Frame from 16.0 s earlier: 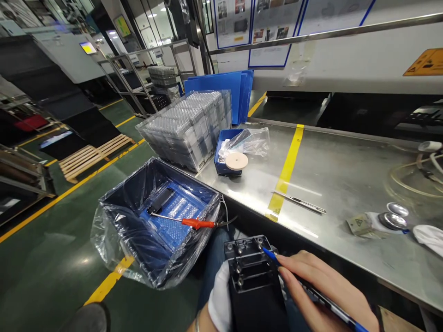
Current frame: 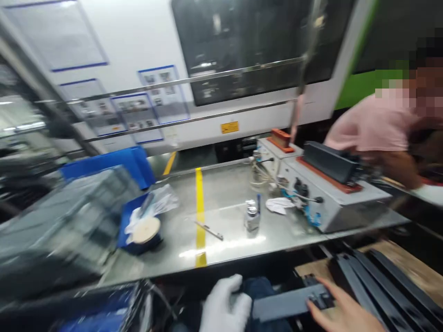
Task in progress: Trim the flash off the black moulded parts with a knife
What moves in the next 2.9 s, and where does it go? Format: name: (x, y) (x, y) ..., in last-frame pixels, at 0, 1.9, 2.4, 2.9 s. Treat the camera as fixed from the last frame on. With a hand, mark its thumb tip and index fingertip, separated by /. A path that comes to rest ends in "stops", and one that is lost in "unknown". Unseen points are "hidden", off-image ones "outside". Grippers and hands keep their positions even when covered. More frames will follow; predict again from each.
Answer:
black moulded part: (291, 302) outside outside outside
slim metal knife: (209, 230) (160, 324) outside outside
left hand: (240, 297)/(234, 279) outside/(155, 318) outside outside
right hand: (310, 300)/(312, 282) (196, 304)/(188, 301) outside outside

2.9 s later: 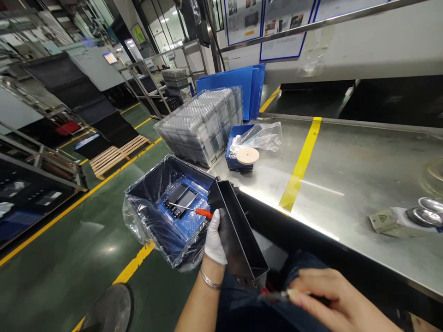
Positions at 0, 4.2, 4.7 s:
black moulded part: (237, 233) (247, 252) (251, 255)
slim metal knife: (284, 295) (275, 236) (281, 235)
left hand: (221, 210)/(229, 209) (231, 218)/(250, 219) (247, 231)/(254, 237)
right hand: (288, 293)/(295, 312) (288, 251)/(276, 240) (289, 246)/(277, 233)

